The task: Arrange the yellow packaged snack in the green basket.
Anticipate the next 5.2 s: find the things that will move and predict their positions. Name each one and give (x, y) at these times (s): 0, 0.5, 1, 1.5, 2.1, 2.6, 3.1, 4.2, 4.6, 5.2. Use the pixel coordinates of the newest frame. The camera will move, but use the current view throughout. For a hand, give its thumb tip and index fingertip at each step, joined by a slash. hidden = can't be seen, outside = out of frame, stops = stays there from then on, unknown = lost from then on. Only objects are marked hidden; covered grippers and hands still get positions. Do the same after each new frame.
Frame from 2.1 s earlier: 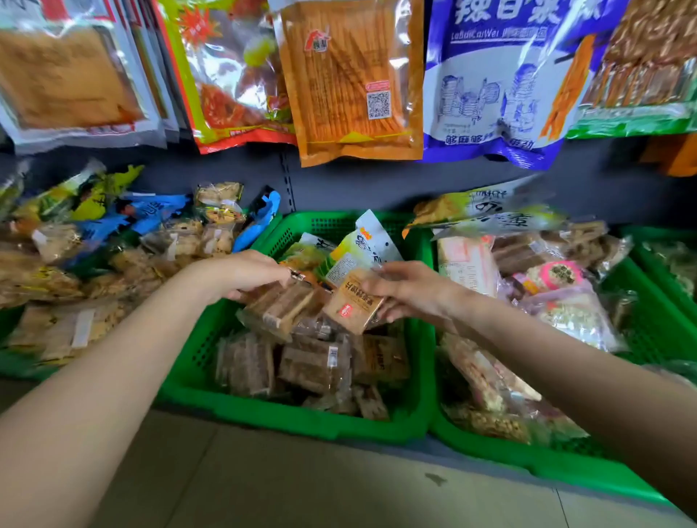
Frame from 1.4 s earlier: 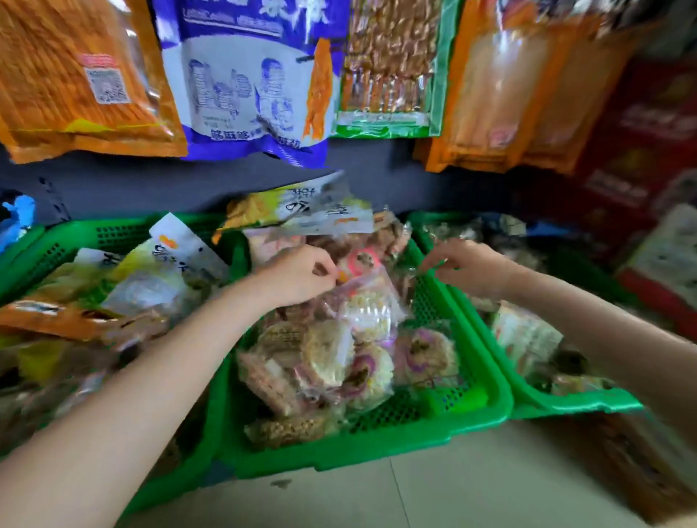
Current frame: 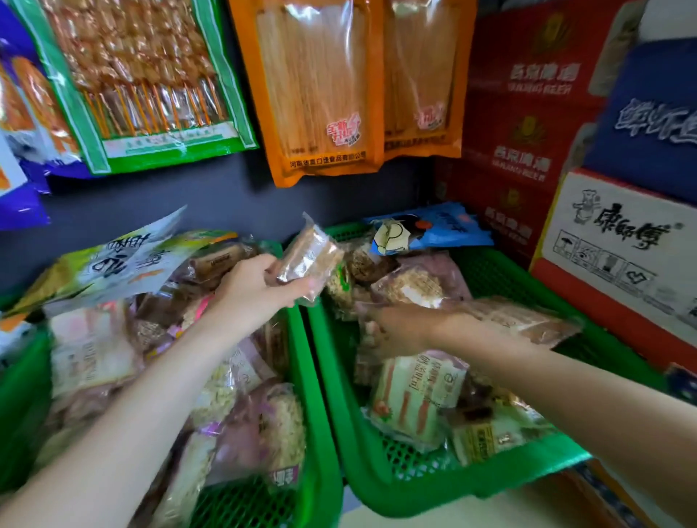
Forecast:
brown cracker packet: (308, 259) (318, 277) (360, 300) (356, 281) (345, 286) (352, 294) (304, 286) hidden hidden hidden
brown cracker packet: hidden hidden hidden hidden (464, 377) (458, 400) (405, 248) hidden hidden hidden
brown cracker packet: hidden hidden hidden hidden (414, 427) (414, 427) (414, 427) hidden hidden (409, 409)
red-striped sandwich cake packet: (416, 394) (416, 394) (416, 394) (419, 354) (398, 346) (407, 360) stops
left hand: (320, 280)/(298, 280) (312, 296)/(309, 284) (353, 310)/(347, 284) (349, 293)/(339, 271) (338, 294)/(329, 273) (344, 305)/(337, 278) (301, 292)/(289, 270) outside (271, 339)/(286, 308) (352, 349)/(366, 340)
right hand: (365, 350)/(368, 327) (378, 292)/(369, 288) (467, 357)/(449, 302) (412, 346)/(384, 316) (433, 326)/(430, 299) (465, 438)/(431, 407) (400, 243)/(394, 249) (52, 370)/(37, 363) (386, 339)/(379, 336) (419, 430)/(378, 369)

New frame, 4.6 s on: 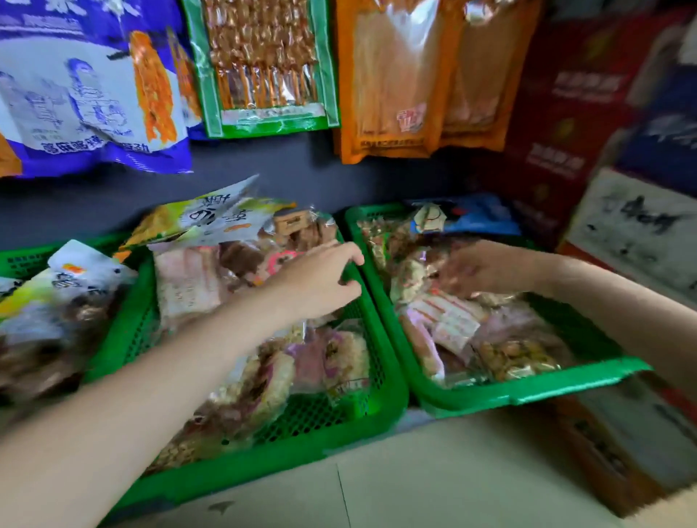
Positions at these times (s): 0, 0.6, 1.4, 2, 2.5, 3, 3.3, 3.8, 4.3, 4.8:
brown cracker packet: hidden (448, 354) (138, 252) hidden hidden hidden hidden hidden hidden hidden
bunch of yellow, white and orange snack pouches: (60, 292) (60, 292) (60, 292) (60, 292) (49, 310) (73, 301) (64, 273) (179, 225) (277, 202) (283, 202)
left hand: (357, 278)/(365, 258) (412, 297)/(421, 293) (156, 282)/(125, 237) outside outside outside outside outside/(1, 309) (87, 332)/(107, 305) (30, 318)/(51, 307)
right hand: (442, 290)/(435, 289) (454, 373)/(419, 325) (276, 279)/(273, 264) (18, 333)/(9, 295) (5, 307)/outside (47, 279)/(48, 283) (24, 234)/(58, 265) (178, 195)/(180, 211) (279, 196)/(302, 220) (50, 281)/(76, 272)

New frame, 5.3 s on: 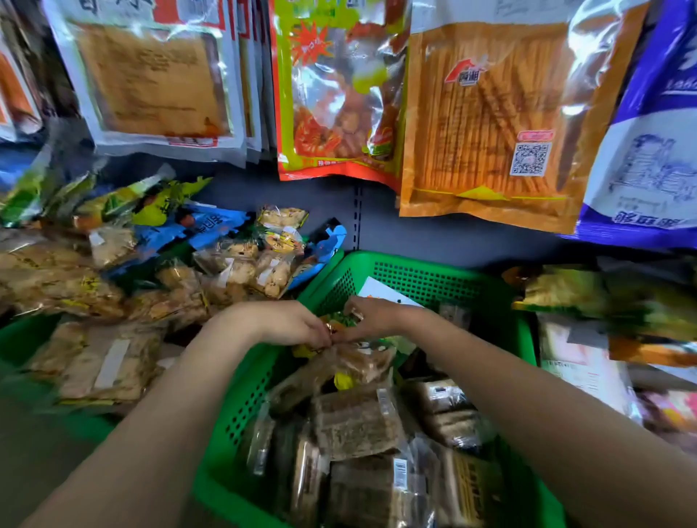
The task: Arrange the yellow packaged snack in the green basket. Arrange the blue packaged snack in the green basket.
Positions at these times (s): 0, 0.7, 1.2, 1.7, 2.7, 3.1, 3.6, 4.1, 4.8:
brown cracker packet: (357, 421) (357, 421) (357, 421) (357, 421) (357, 421) (357, 421) (359, 367) (370, 333) (360, 345)
yellow, white and orange snack pouch: (365, 316) (431, 302) (578, 362) outside hidden hidden outside stops
lime-yellow snack pouch: (342, 379) (362, 353) (423, 282) outside (577, 410) stops
left hand: (324, 345)/(337, 347) (347, 338)/(346, 329) (364, 224)/(378, 226) (567, 377)/(591, 372) (331, 346)/(344, 337) (364, 336)/(359, 335) (353, 394)/(344, 352) (375, 345)/(359, 302) (374, 366)/(350, 341)
right hand: (330, 334)/(344, 305) (442, 290)/(444, 291) unknown

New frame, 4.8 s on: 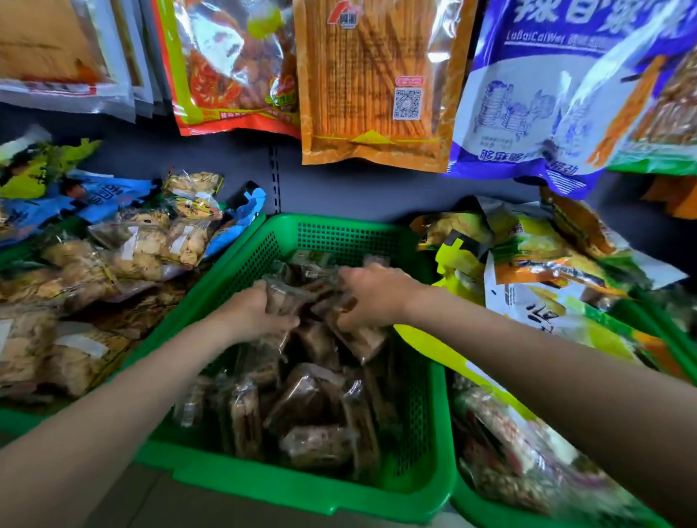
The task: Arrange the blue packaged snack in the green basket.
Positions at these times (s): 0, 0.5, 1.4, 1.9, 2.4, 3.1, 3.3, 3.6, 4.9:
brown cracker packet: (285, 297) (273, 312) hidden hidden hidden hidden hidden hidden hidden
clear cookie bag with yellow label: hidden hidden (324, 382) (322, 296) (143, 290) (143, 290) (143, 290) (143, 290) hidden
left hand: (300, 315)/(277, 297) (293, 421)/(320, 368) (293, 328)/(280, 292) (267, 316)/(246, 302) (249, 343)/(259, 328) (287, 374)/(283, 385) (292, 373)/(282, 378) (394, 318)/(388, 322) outside
right hand: (334, 323)/(342, 287) (362, 413)/(325, 379) (331, 331)/(327, 318) (312, 316)/(329, 286) (240, 264)/(239, 260) (375, 359)/(332, 354) (365, 318)/(316, 304) (494, 305)/(452, 278) outside

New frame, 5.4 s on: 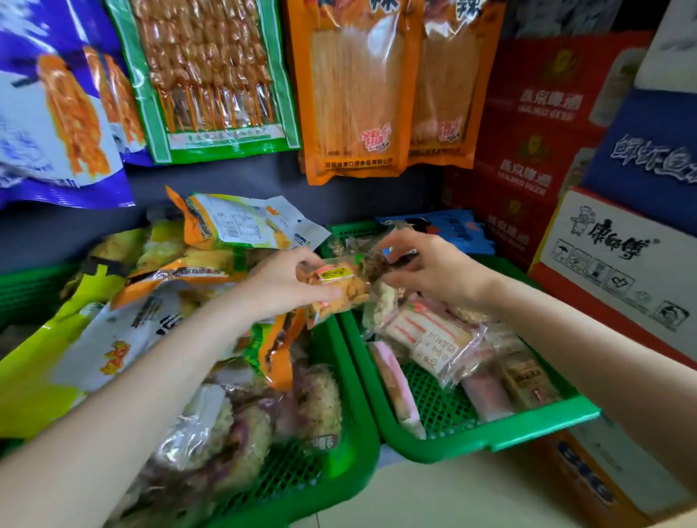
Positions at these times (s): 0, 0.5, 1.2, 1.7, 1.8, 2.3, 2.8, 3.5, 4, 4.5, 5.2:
clear cookie bag with yellow label: (338, 286) (214, 264) outside outside stops
left hand: (343, 291)/(332, 269) (187, 292)/(196, 243) outside outside outside outside outside outside outside outside unknown
right hand: (381, 277)/(372, 250) (223, 230)/(206, 245) outside outside outside outside outside outside outside outside unknown

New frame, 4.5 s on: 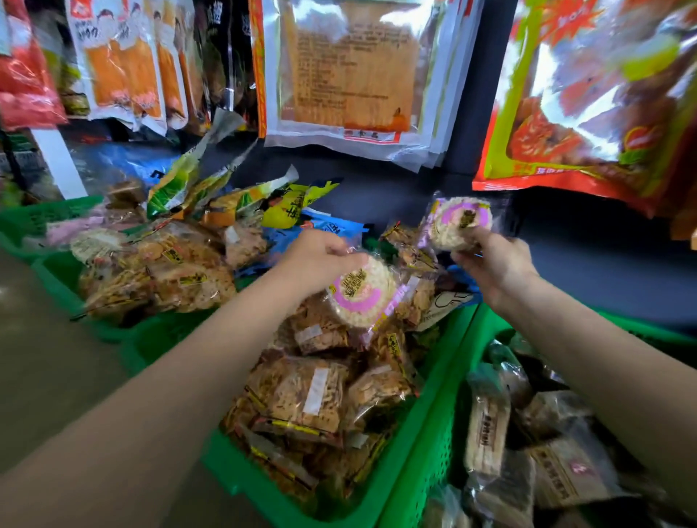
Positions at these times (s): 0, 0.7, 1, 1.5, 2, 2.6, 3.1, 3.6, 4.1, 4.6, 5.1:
round rice cake in pink-ringed wrapper: (457, 222) (242, 278) outside outside outside outside hidden hidden hidden hidden hidden
round rice cake in pink-ringed wrapper: (362, 291) (218, 344) outside outside outside outside hidden hidden hidden hidden hidden
clear cookie bag with yellow label: (118, 292) (118, 292) (117, 401) (116, 503) outside (454, 311) hidden hidden hidden hidden hidden
left hand: (368, 252)/(355, 268) (139, 323)/(162, 331) outside outside/(156, 476) (19, 487)/outside (471, 296)/(453, 273) unknown
right hand: (459, 231)/(463, 234) (249, 290)/(257, 299) outside/(84, 526) outside outside outside unknown

